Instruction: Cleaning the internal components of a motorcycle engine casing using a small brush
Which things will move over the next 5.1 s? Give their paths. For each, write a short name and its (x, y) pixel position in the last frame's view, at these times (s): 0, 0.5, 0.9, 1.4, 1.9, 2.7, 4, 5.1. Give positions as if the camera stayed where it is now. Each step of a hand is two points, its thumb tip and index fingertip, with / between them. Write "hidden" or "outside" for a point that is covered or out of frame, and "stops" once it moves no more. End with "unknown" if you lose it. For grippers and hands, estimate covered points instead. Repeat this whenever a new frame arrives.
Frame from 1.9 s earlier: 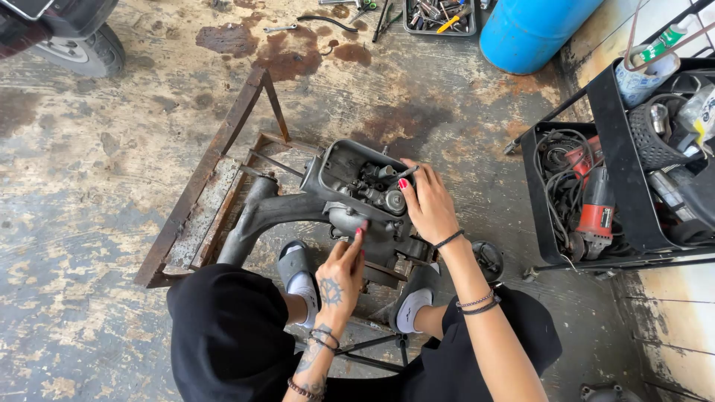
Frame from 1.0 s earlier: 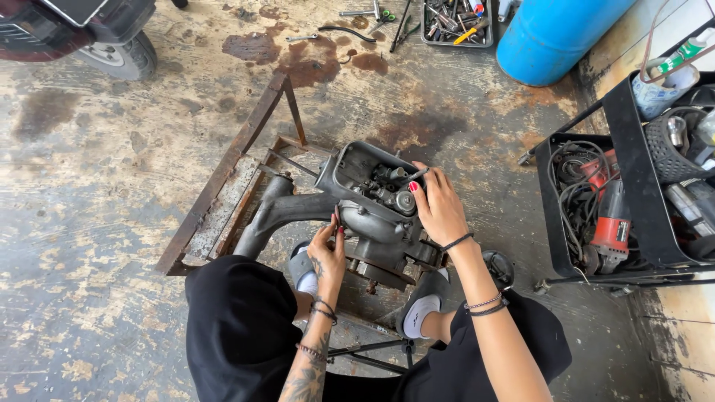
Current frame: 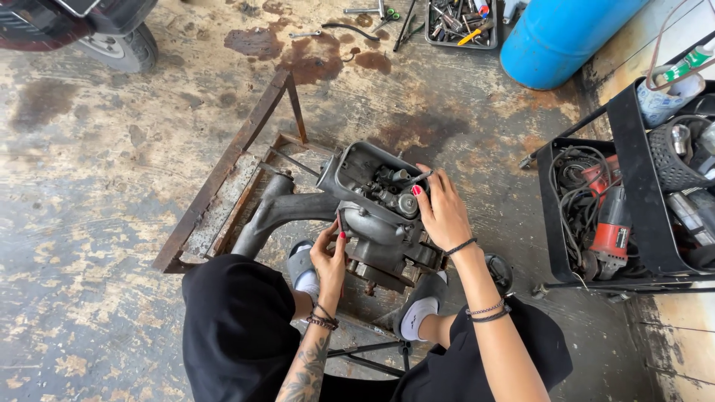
small pink brush: (340, 231) (344, 241) (382, 278) (368, 254) (439, 237) (416, 153) (406, 153) (411, 146)
left hand: (339, 233)/(336, 220) (345, 246)/(340, 233) (386, 263)/(378, 251) (370, 259)/(372, 251) (448, 225)/(443, 216) (374, 128)/(368, 145) (378, 142)/(378, 136) (374, 143)/(377, 136)
right hand: (419, 186)/(419, 164) (418, 187)/(419, 166) (418, 188)/(418, 166) (448, 206)/(447, 193) (440, 255)/(426, 229) (435, 169)/(424, 172) (396, 152)/(392, 162) (403, 147)/(409, 152)

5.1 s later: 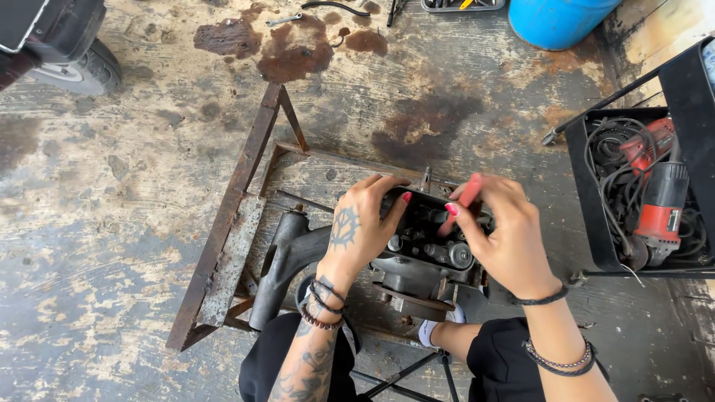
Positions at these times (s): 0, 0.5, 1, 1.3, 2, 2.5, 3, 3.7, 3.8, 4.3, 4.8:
small pink brush: (460, 205) (469, 197) (467, 204) (476, 204) (478, 207) (481, 203) (491, 210) (473, 216) (468, 217) (484, 221) (485, 213)
right hand: (451, 207)/(459, 212) (467, 194)/(467, 193) (451, 205)/(461, 202) (462, 200)/(473, 208) (467, 197)/(463, 212) (470, 194)/(469, 205) (474, 201)/(475, 210) (453, 209)/(458, 220) (451, 209)/(456, 219) (470, 209)/(465, 219) (470, 201)/(471, 212)

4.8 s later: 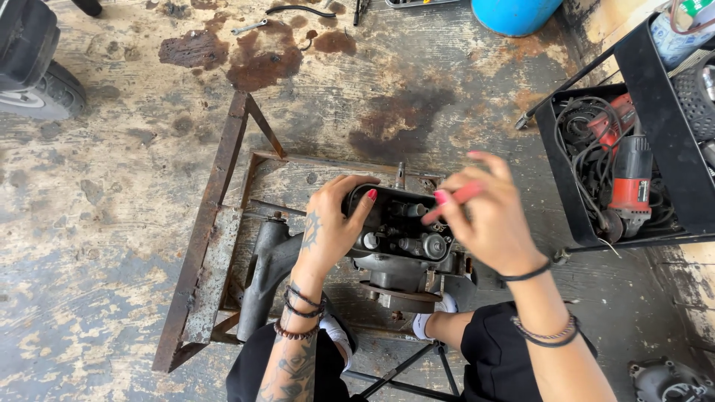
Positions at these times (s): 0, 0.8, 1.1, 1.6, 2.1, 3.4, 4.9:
small pink brush: (451, 202) (464, 200) (458, 201) (472, 201) (454, 208) (471, 209) (456, 207)
right hand: (435, 192)/(439, 203) (453, 187)/(455, 198) (446, 189)/(447, 204) (466, 185)/(462, 199) (431, 206)/(441, 215) (452, 200)/(462, 220) (441, 194)/(444, 214)

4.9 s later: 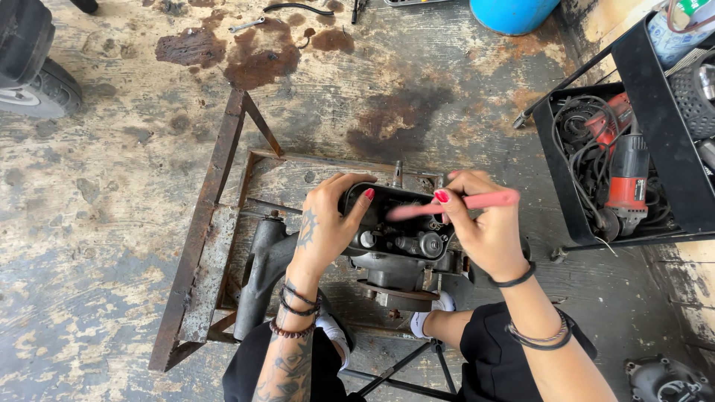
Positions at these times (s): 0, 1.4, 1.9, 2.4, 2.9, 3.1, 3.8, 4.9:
small pink brush: (452, 205) (471, 205) (444, 218) (468, 211) (447, 216) (472, 208) (526, 198) (503, 197)
right hand: (437, 193)/(440, 212) (460, 182)/(456, 207) (424, 201)/(436, 219) (457, 190)/(461, 215) (429, 198)/(438, 218) (461, 189)/(467, 213) (520, 173)/(503, 199) (499, 179)/(495, 193)

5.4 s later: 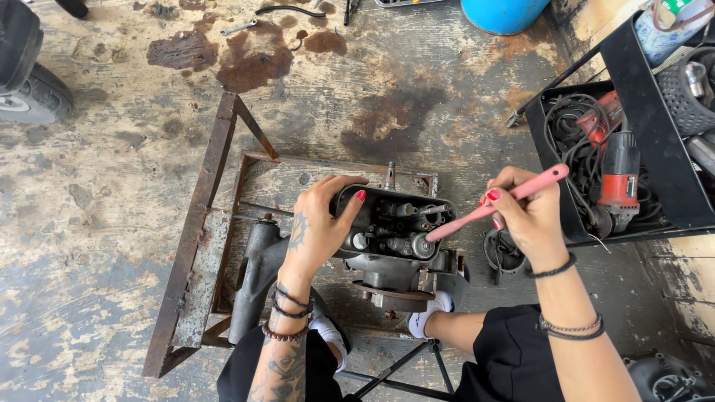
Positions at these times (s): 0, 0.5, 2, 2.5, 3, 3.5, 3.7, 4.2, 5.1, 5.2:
small pink brush: (496, 204) (459, 209) (439, 219) (450, 224) (437, 222) (446, 215) (432, 214) (444, 213) (436, 208) (453, 199)
right hand: (489, 187)/(488, 203) (459, 207)/(443, 215) (436, 220)/(428, 225) (447, 221)/(440, 227) (432, 219)/(428, 229) (446, 208)/(437, 218) (424, 209)/(425, 222) (436, 210)/(435, 221) (435, 203)/(423, 208) (456, 193)/(441, 200)

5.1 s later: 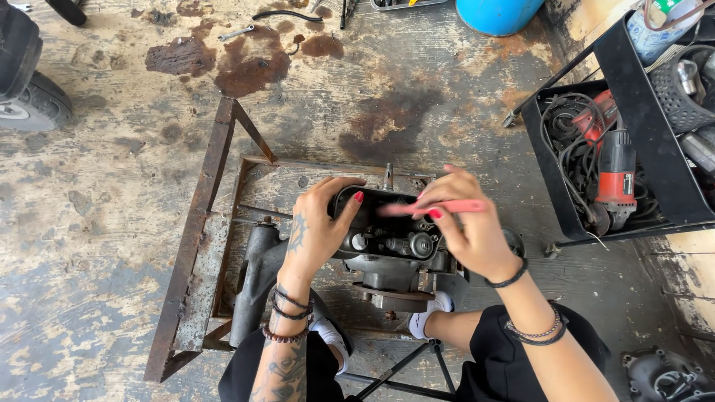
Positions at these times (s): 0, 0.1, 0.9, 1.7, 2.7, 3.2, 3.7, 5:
small pink brush: (433, 208) (450, 199) (455, 198) (432, 212) (421, 214) (434, 209) (431, 213) (422, 214)
right hand: (432, 203)/(420, 208) (452, 193)/(438, 200) (458, 195)/(439, 198) (426, 203)/(419, 214) (409, 215)/(410, 218) (426, 204)/(421, 214) (432, 208)/(422, 215) (420, 207)/(409, 217)

